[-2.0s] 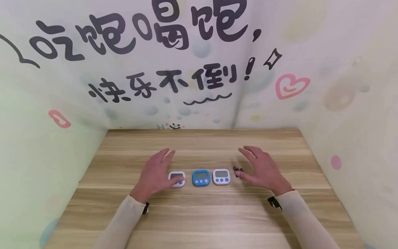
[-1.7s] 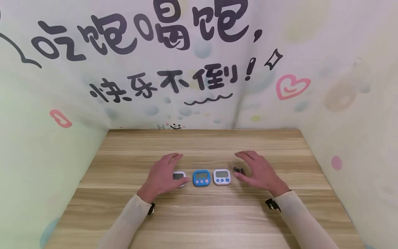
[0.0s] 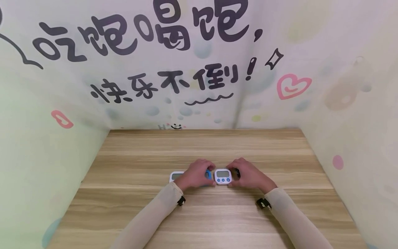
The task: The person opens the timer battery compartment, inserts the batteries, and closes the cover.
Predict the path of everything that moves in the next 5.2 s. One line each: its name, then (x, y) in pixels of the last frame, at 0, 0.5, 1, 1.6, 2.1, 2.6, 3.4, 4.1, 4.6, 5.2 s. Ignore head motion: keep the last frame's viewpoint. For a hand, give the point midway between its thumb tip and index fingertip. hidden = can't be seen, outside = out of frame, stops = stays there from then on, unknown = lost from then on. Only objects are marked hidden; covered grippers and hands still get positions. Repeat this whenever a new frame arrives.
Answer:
white digital timer with blue buttons: (223, 176) (223, 177) (222, 172) (218, 176) (216, 177) (217, 175) stops
left hand: (215, 176) (218, 177) (217, 171) (212, 175) (210, 176) (211, 174) (210, 171) (210, 173) (211, 173) (208, 171)

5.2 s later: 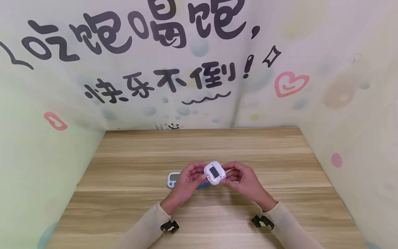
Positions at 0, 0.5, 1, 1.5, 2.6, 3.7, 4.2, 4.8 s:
white digital timer with blue buttons: (215, 173) (215, 174) (215, 176) (217, 180) (219, 183) (214, 176) (210, 174) (210, 177)
white battery cover: (220, 169) (221, 173) (221, 174) (223, 179) (227, 182) (225, 176) (228, 181) (232, 195)
left hand: (206, 171) (210, 174) (210, 175) (213, 179) (215, 182) (210, 176) (206, 174) (205, 176)
right hand: (220, 175) (219, 175) (220, 174) (219, 176) (220, 180) (222, 174) (226, 178) (231, 193)

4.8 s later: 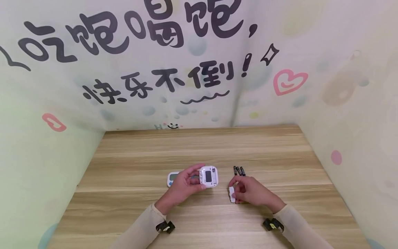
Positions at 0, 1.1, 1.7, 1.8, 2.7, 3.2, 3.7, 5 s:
black AAA battery: (235, 171) (235, 171) (235, 171) (235, 171) (235, 171) (233, 164) (225, 170) (216, 178)
right hand: (230, 192) (231, 181) (234, 172) (234, 172) (234, 172) (231, 166) (223, 171) (215, 180)

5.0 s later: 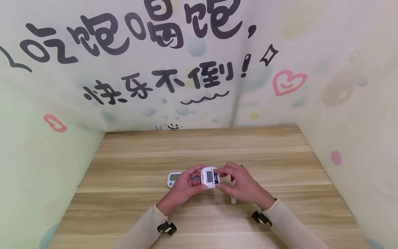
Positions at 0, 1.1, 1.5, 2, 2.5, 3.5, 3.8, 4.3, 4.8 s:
white battery cover: (233, 200) (233, 200) (233, 200) (233, 200) (233, 200) (233, 197) (234, 196) (230, 189) (222, 181)
right hand: (215, 180) (216, 178) (215, 176) (223, 178) (228, 186) (231, 198) (232, 198) (228, 187) (221, 178)

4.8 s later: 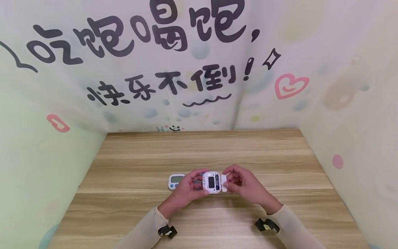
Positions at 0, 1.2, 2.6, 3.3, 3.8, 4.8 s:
white digital timer with blue buttons: (212, 182) (214, 183) (217, 178) (217, 177) (218, 178) (225, 178)
left hand: (209, 181) (211, 182) (212, 179) (212, 176) (213, 178) (220, 179)

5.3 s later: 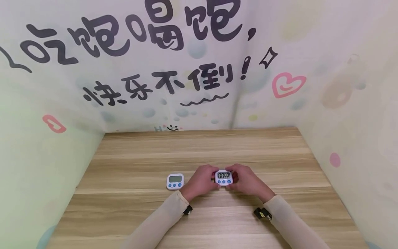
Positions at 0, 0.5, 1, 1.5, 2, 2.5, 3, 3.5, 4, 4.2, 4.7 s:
blue digital timer with pink buttons: (202, 180) (202, 180) (202, 180) (199, 180) (199, 181) (199, 180) (204, 175) (207, 177) (207, 179) (208, 179) (211, 177)
left hand: (219, 178) (219, 179) (211, 174) (199, 177) (197, 181) (198, 180) (200, 175) (203, 176) stops
right hand: (226, 178) (225, 178) (221, 174) (206, 174) (200, 178) (201, 179) (204, 175) (210, 175) (212, 175) (213, 176) (216, 176)

